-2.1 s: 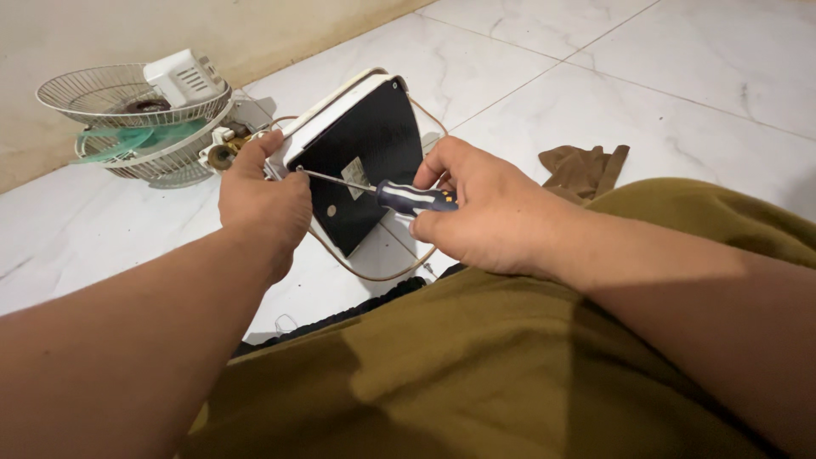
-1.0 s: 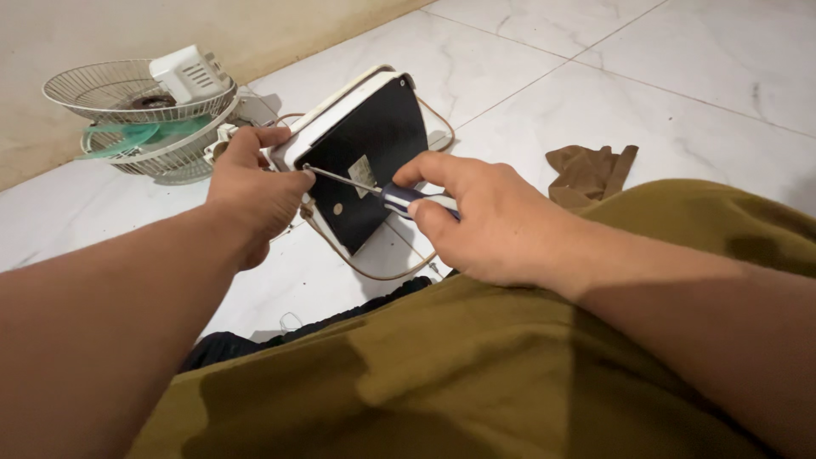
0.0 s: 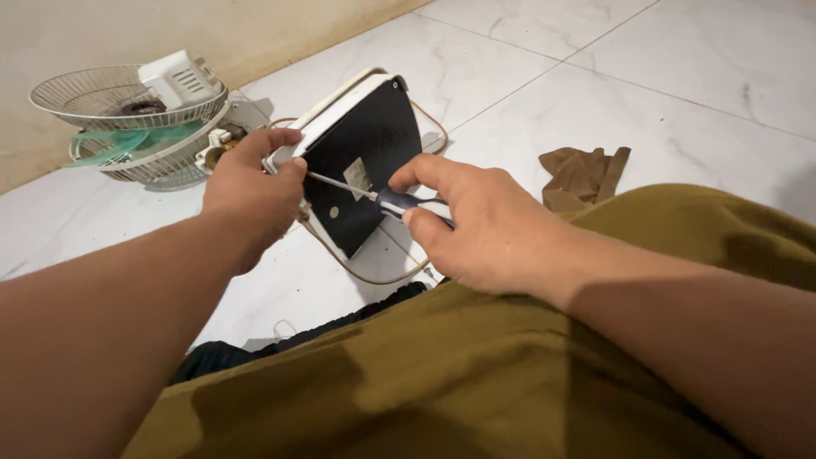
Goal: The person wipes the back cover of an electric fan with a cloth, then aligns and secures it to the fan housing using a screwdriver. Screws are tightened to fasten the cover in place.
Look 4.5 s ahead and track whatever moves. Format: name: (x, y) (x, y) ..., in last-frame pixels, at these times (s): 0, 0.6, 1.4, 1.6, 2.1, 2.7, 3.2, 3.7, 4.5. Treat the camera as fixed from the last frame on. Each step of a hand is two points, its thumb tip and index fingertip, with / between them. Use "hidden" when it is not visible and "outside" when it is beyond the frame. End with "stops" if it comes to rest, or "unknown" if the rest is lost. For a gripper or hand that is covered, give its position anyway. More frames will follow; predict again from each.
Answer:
left hand: (297, 166)/(295, 144) (303, 181)/(299, 134) (292, 177)/(294, 137) (294, 162)/(298, 136) (302, 165)/(298, 141) (294, 183)/(304, 142) (298, 182)/(302, 143) stops
right hand: (412, 218)/(399, 191) (408, 224)/(419, 189) (400, 194)/(405, 231) (403, 196)/(401, 221) (396, 199)/(410, 234) (393, 212)/(413, 218) (396, 189)/(401, 214) (401, 217)/(422, 204) (395, 191)/(407, 242)

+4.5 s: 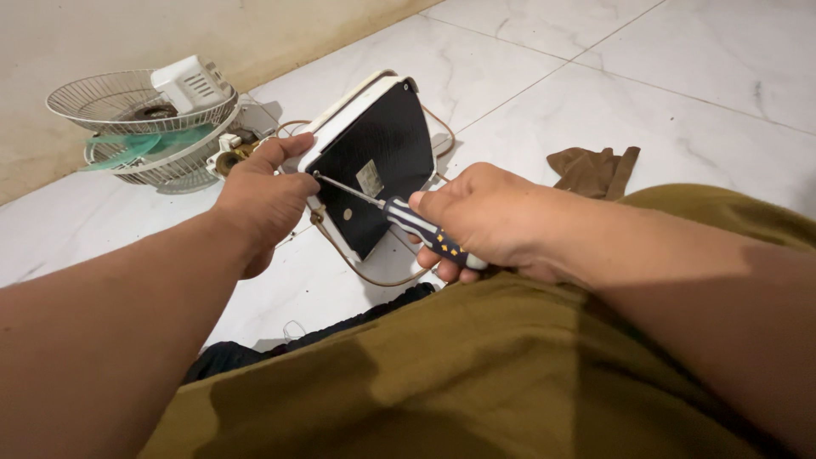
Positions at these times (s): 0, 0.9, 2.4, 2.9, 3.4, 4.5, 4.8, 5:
left hand: (313, 185)/(313, 144) (324, 193)/(312, 146) stops
right hand: (405, 193)/(417, 243) (407, 218)/(427, 219) (418, 194)/(425, 215) (425, 243)/(435, 209) (438, 201)/(440, 207) (401, 237)/(429, 215) (400, 211)/(426, 225) (397, 202)/(423, 240)

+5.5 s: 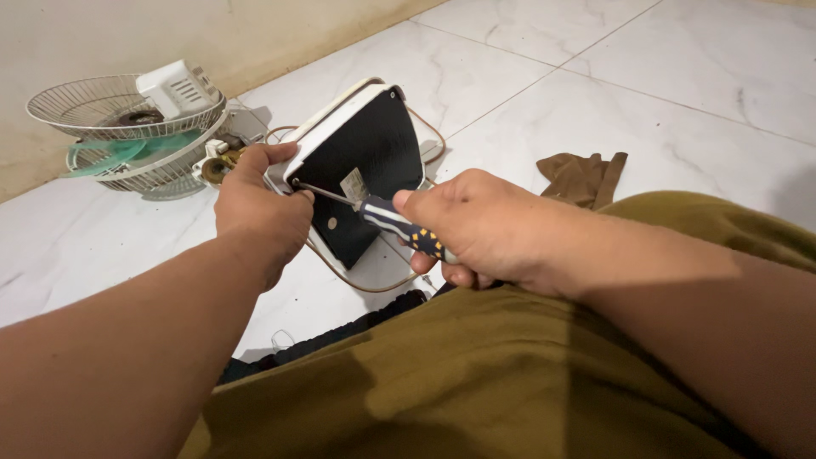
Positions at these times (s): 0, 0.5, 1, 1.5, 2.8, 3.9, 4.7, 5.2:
screwdriver with blue and white handle: (383, 215) (389, 208) (391, 204) (460, 183) (433, 191) (419, 153) (425, 108) (403, 82)
white fan base with black cover: (354, 168) (354, 168) (353, 170) (354, 171) (350, 177) (337, 121) (307, 117) (304, 166)
left hand: (308, 201)/(292, 155) (308, 201)/(290, 157) (308, 202)/(290, 158) (301, 207)/(288, 158) (384, 140)/(338, 94) (334, 44)/(267, 52) (296, 158)/(252, 144) (327, 243)/(285, 246)
right hand: (391, 196)/(406, 247) (409, 181)/(408, 241) (415, 177)/(405, 238) (463, 162)/(454, 190) (445, 165)/(426, 205) (405, 155)/(393, 167) (408, 124)/(403, 130) (387, 105)/(390, 115)

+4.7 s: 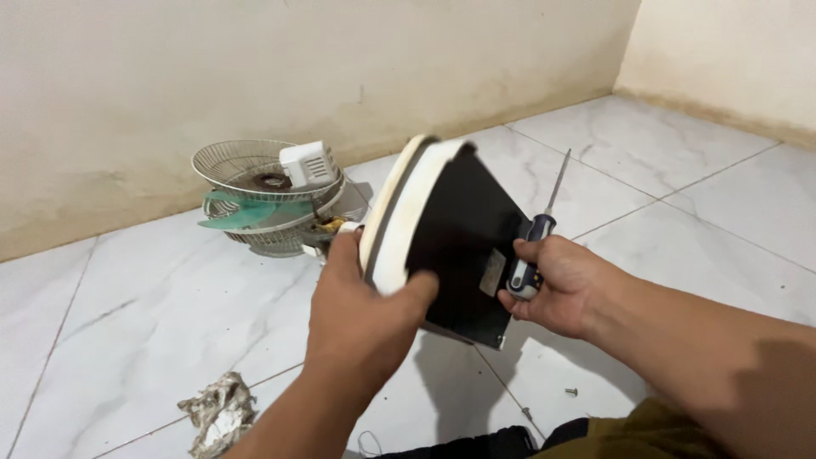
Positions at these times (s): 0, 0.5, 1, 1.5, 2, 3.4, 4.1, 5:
screwdriver with blue and white handle: (539, 229) (522, 201) (529, 215) (538, 271) (525, 296) (522, 331) (520, 358) (502, 373)
white fan base with black cover: (446, 242) (425, 281) (443, 283) (446, 293) stops
small metal screw: (527, 413) (527, 413) (527, 413) (527, 413) hidden hidden hidden (393, 309)
left hand: (424, 277)/(380, 249) (422, 354)/(375, 341) (442, 371)/(398, 387) (504, 400)/(468, 399) (514, 394)/(500, 381) (431, 291)/(431, 296) (407, 294)/(413, 295) (371, 297)/(382, 293)
right hand: (519, 242)/(511, 245) (502, 220)/(501, 228) (506, 236)/(512, 233) (515, 299)/(518, 299) (501, 323)/(500, 332) (513, 375)/(526, 361) (539, 401)/(556, 370) (516, 415)/(537, 384)

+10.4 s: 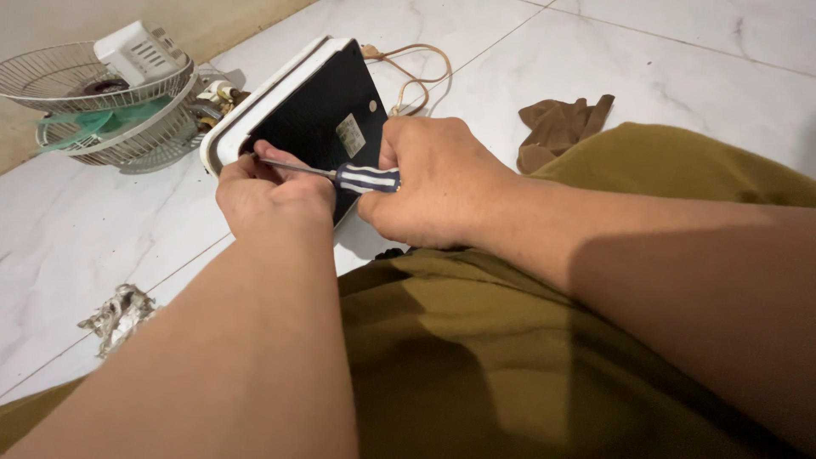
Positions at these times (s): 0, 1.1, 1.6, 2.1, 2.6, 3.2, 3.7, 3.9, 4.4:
screwdriver with blue and white handle: (354, 177) (350, 172) (348, 169) (347, 169) (334, 167) (331, 172) (330, 183) stops
small metal screw: (256, 157) (252, 154) (250, 155) (250, 153) (245, 151) (238, 156) (228, 157) stops
left hand: (247, 157)/(256, 149) (248, 160)/(254, 154) (245, 158)/(251, 155) (244, 156)/(254, 155) (243, 157)/(254, 149) (225, 154)/(243, 146) (216, 159)/(233, 153) (220, 161)/(229, 151) (223, 162)/(232, 155)
right hand: (372, 207)/(394, 182) (364, 193)/(393, 192) (368, 189)/(390, 191) (363, 190)/(387, 180) (356, 175)/(384, 156) (364, 165)/(380, 156) (361, 210)/(370, 172) (358, 202)/(370, 172) (368, 234)/(365, 183)

